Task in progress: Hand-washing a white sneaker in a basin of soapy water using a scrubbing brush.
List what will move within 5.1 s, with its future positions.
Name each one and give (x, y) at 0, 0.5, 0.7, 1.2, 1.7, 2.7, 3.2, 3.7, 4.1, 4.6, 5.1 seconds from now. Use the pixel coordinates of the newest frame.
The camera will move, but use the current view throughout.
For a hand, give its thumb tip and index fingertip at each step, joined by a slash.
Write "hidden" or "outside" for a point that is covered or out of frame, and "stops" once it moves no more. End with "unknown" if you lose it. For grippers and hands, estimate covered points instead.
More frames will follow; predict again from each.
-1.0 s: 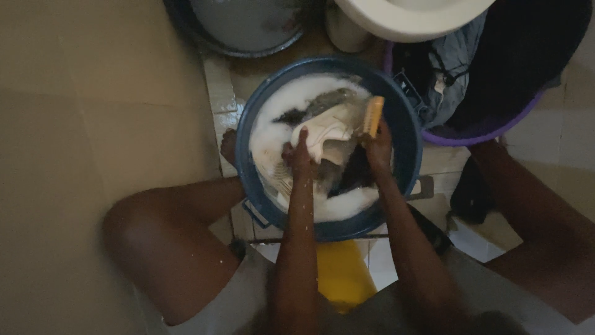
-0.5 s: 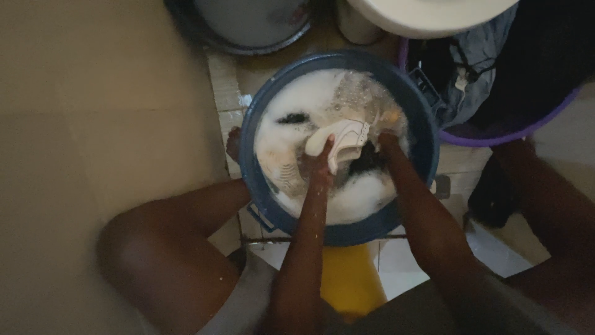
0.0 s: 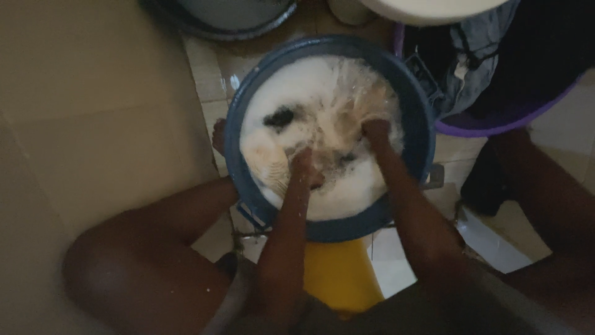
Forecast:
white sneaker: (333, 135) (341, 138) (336, 138) (342, 131) (341, 139) (344, 136) (346, 136) (341, 132) (337, 142) stops
orange scrubbing brush: (370, 140) (343, 162) (327, 181) (340, 162) hidden hidden (330, 174) (353, 153) (364, 90) (357, 105) (362, 95)
left hand: (329, 175)/(313, 157) (315, 142)/(324, 145) (319, 139)/(317, 145) (317, 134)/(307, 145) (313, 138)/(306, 149) (324, 146)/(338, 147) (325, 148)/(316, 150) (339, 149)/(306, 153) (318, 144)/(307, 159) (319, 146)/(319, 160) (330, 155)/(314, 147)
right hand: (377, 133)/(374, 122) (336, 174)/(348, 170) (336, 196)/(334, 171) (345, 182)/(346, 160) (352, 158)/(354, 146) (328, 180)/(333, 163) (333, 176)/(332, 172) (345, 156)/(341, 166) (369, 100)/(366, 101) (348, 124)/(364, 114) (351, 104)/(355, 97)

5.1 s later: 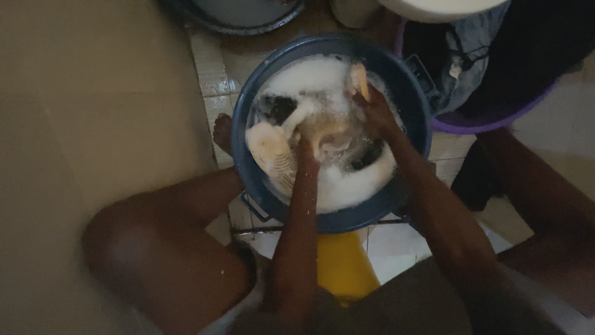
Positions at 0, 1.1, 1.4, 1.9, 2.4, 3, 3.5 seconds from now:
white sneaker: (331, 135) (329, 126) (322, 124) (328, 121) (345, 120) (342, 127) (327, 140)
orange scrubbing brush: (360, 82) (350, 91) (353, 99) (315, 150) (334, 150) (325, 160) hidden
left hand: (327, 143)/(311, 136) (297, 130)/(305, 131) (290, 124)/(301, 124) (309, 126)/(312, 120) (312, 128)/(317, 134) (319, 118)/(311, 131) (306, 127)/(308, 144)
right hand: (351, 89)/(353, 85) (348, 105)/(360, 86) (347, 118)/(354, 111) (318, 157)/(328, 145) (335, 164)/(338, 150) (325, 168)/(332, 160) (330, 149)/(345, 152)

